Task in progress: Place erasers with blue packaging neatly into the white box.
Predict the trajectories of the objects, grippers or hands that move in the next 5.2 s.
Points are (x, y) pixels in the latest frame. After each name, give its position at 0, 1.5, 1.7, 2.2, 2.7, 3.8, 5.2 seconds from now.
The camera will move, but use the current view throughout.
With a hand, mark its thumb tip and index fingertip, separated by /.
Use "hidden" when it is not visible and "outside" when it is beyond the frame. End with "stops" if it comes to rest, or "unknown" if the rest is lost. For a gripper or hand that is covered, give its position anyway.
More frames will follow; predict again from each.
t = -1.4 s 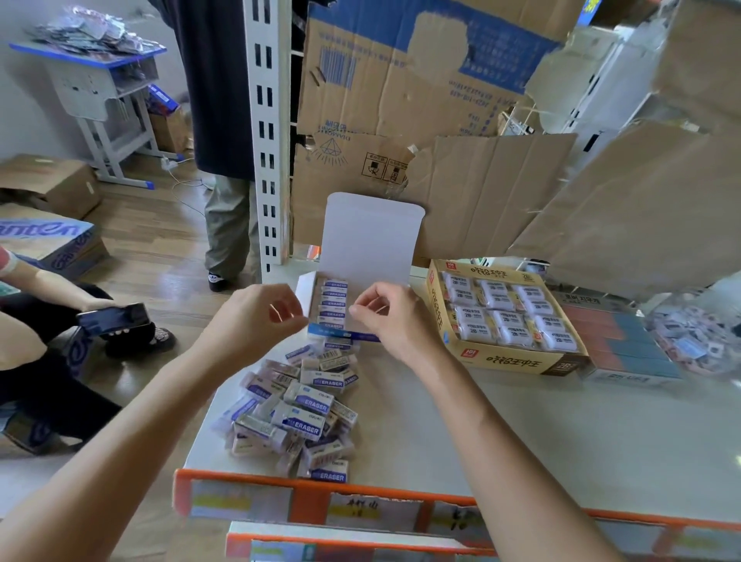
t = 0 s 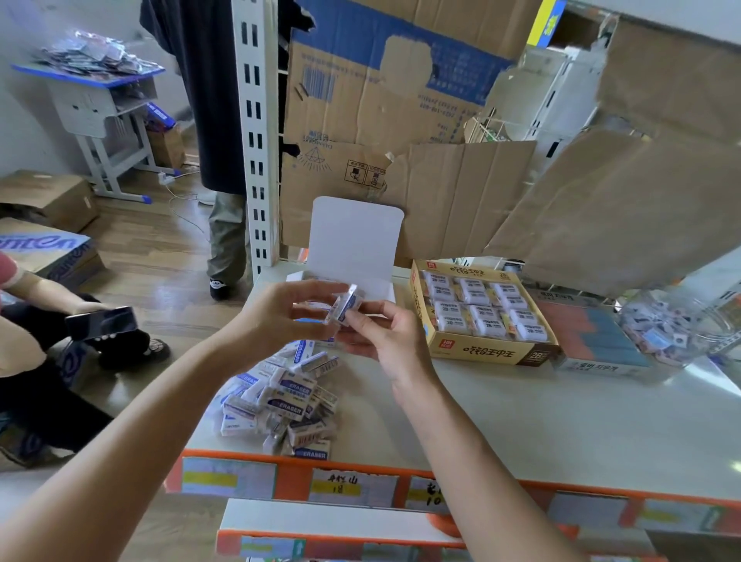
blue and white wrapped eraser: (344, 306) (344, 301) (361, 289) (349, 288) stops
left hand: (337, 334)/(350, 289) (332, 308)/(338, 287) (312, 279)/(314, 255) (308, 284)/(312, 269) (305, 287)/(311, 264) (306, 317)/(291, 319) (292, 341)/(285, 326)
right hand: (345, 313)/(347, 309) (349, 300)/(351, 298) (368, 288)/(370, 288) (351, 283)/(358, 284) (356, 292)/(361, 285) (351, 292)/(356, 288) (343, 323)/(343, 319)

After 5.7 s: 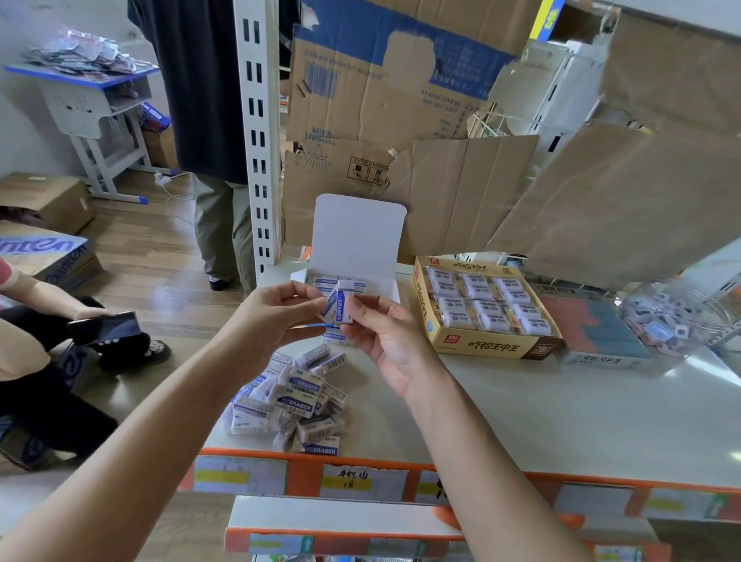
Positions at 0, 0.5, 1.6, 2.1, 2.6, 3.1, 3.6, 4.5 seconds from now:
blue and white wrapped eraser: (344, 306) (344, 306) (355, 292) stops
blue and white wrapped eraser: (328, 305) (337, 286) hidden hidden hidden hidden hidden hidden
blue and white wrapped eraser: hidden hidden (339, 340) (339, 340) (339, 340) (337, 335) (333, 325) (363, 324)
blue and white wrapped eraser: hidden hidden (312, 359) (312, 359) (312, 359) hidden hidden (325, 351)
left hand: (326, 302)/(324, 300) (346, 287)/(352, 280) (314, 286)/(321, 266) (314, 290)/(320, 267) (312, 283)/(315, 260) (344, 342)/(352, 331) (359, 327)/(350, 325) (332, 356)/(334, 342)
right hand: (341, 302)/(347, 302) (344, 295)/(342, 296) (362, 290)/(359, 290) (359, 298)/(362, 285) (356, 294)/(365, 278) (394, 302)/(390, 299) (389, 316)/(384, 312) (364, 323)/(363, 317)

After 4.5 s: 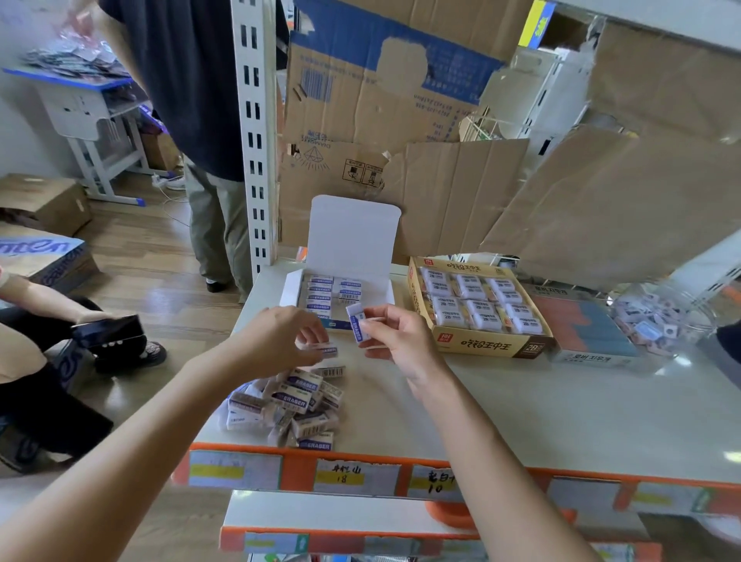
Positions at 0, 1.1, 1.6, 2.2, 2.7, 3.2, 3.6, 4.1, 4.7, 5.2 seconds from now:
blue and white wrapped eraser: (358, 323) (355, 301) (349, 301) stops
blue and white wrapped eraser: (328, 372) (328, 372) (328, 372) (328, 372) (328, 372) (333, 368) (334, 348) (348, 338) (344, 321) (348, 303)
blue and white wrapped eraser: hidden hidden hidden hidden hidden hidden hidden (305, 378) (329, 318) (343, 313)
left hand: (327, 354)/(329, 341) (313, 299)/(313, 265) (314, 297)/(310, 263) (311, 301)/(312, 266) (317, 296)/(324, 286) (334, 371)/(339, 365) (334, 343)/(346, 338) (313, 381)/(318, 372) (318, 325)/(334, 309) (320, 297)/(345, 285)
right hand: (358, 321)/(357, 316) (360, 291)/(362, 295) (355, 289)/(363, 287) (357, 305)/(356, 294) (355, 294)/(359, 294) (356, 318)/(357, 318) (339, 348)/(339, 338) (356, 340)/(352, 334) (355, 322)/(354, 313) (358, 301)/(359, 293)

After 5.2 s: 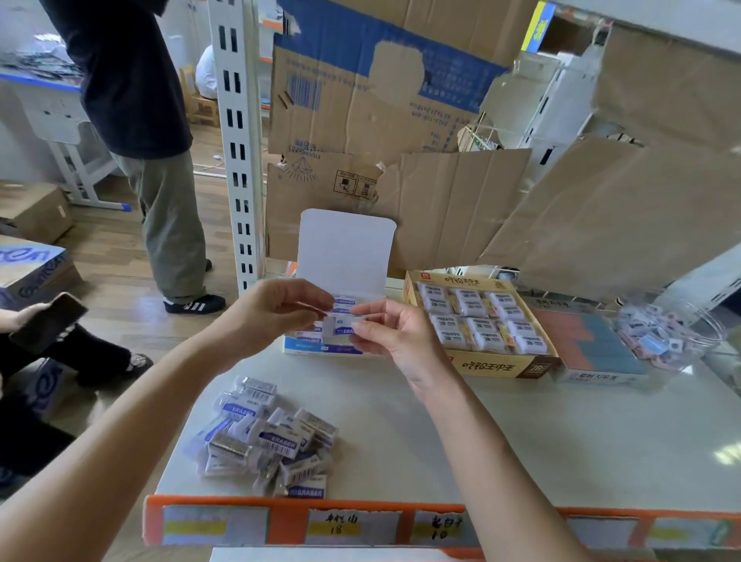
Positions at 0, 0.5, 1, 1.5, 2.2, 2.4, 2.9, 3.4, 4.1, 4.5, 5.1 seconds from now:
blue and white wrapped eraser: hidden hidden hidden hidden hidden hidden hidden (264, 397) (296, 366) (328, 343) (328, 345)
blue and white wrapped eraser: hidden hidden hidden hidden hidden hidden hidden hidden hidden (265, 405) (310, 354)
left hand: (310, 320)/(337, 308) (303, 320)/(310, 283) (296, 319)/(299, 287) (295, 316)/(298, 287) (295, 316)/(298, 287) (295, 313)/(299, 285) (287, 318)/(293, 292) (271, 389)/(280, 383) (295, 357)/(296, 349) (280, 409)/(288, 392) (301, 352)/(324, 333)
right hand: (352, 324)/(352, 317) (344, 319)/(350, 321) (348, 336)/(351, 322) (351, 328)/(350, 319) (347, 337)/(352, 328) (346, 338)/(349, 331) (344, 326)/(349, 325) (337, 339)/(338, 338) (299, 365)/(300, 347) (338, 348)/(335, 340) (337, 348)/(335, 337)

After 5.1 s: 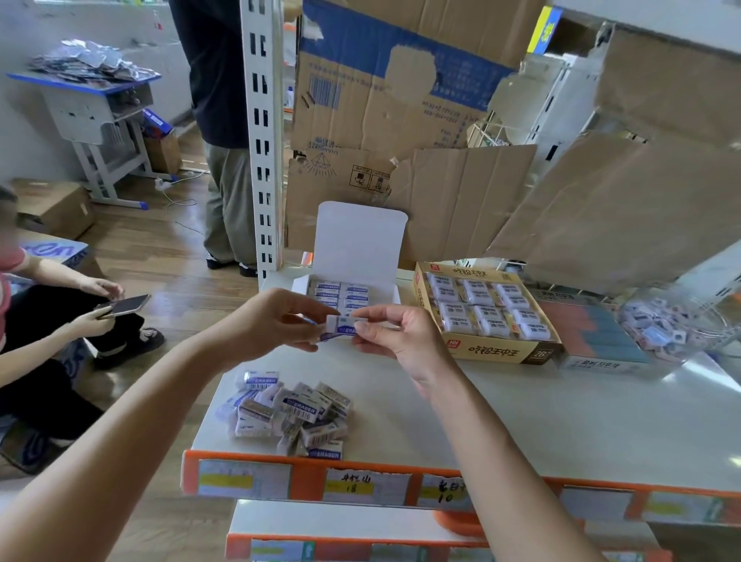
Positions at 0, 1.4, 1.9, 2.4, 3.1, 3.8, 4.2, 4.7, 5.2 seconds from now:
blue and white wrapped eraser: hidden (259, 378) (259, 378) (262, 370) (267, 358) (347, 341) (353, 348) (352, 339) (360, 308)
blue and white wrapped eraser: hidden hidden hidden hidden hidden hidden (302, 390) (334, 335) (350, 306)
left hand: (319, 331)/(340, 315) (314, 308)/(324, 304) (300, 321)/(312, 310) (282, 380)/(293, 373) (287, 371)/(301, 360) (313, 374)/(314, 360) (310, 395)/(316, 380) (341, 353)/(342, 332) (353, 326)/(358, 306)
right hand: (353, 327)/(351, 317) (355, 324)/(365, 319) (366, 305)/(372, 307) (348, 338)/(349, 339) (334, 348)/(333, 348) (359, 341)/(347, 328) (362, 358)/(356, 341) (358, 345)/(357, 337) (368, 310)/(371, 302)

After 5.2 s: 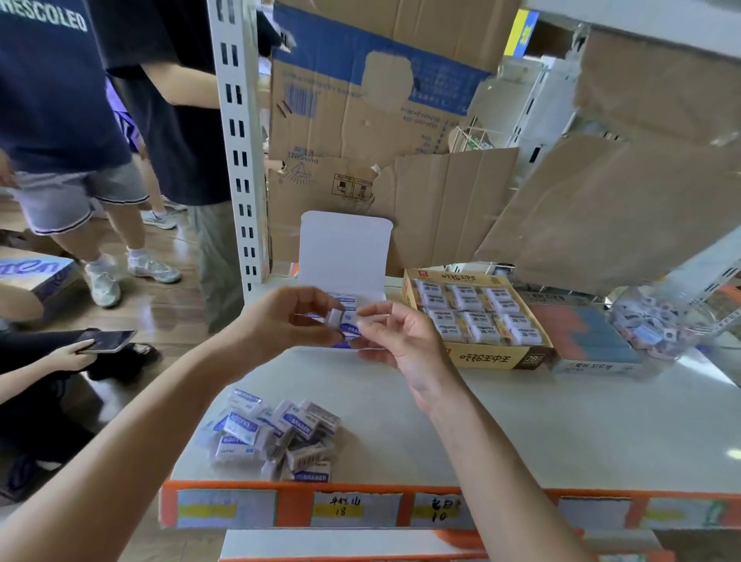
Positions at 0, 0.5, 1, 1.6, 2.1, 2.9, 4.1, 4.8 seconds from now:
blue and white wrapped eraser: (345, 321) (361, 294) (374, 297) (373, 306) stops
blue and white wrapped eraser: hidden (320, 419) (320, 419) (320, 419) (320, 419) (320, 419) (336, 398) (351, 366)
blue and white wrapped eraser: hidden hidden hidden hidden hidden hidden (310, 415) (332, 367)
left hand: (338, 340)/(343, 318) (357, 303)/(357, 289) (372, 297)/(370, 287) (372, 301)/(367, 291) (371, 299)/(364, 294) (375, 290)/(365, 293) (308, 427)/(320, 400) (345, 378)/(347, 355)
right hand: (353, 322)/(356, 314) (385, 288)/(383, 288) (393, 316)/(385, 313) (395, 322)/(387, 322) (393, 322)/(388, 322) (392, 325)/(386, 323) (342, 386)/(333, 385) (357, 359)/(353, 354)

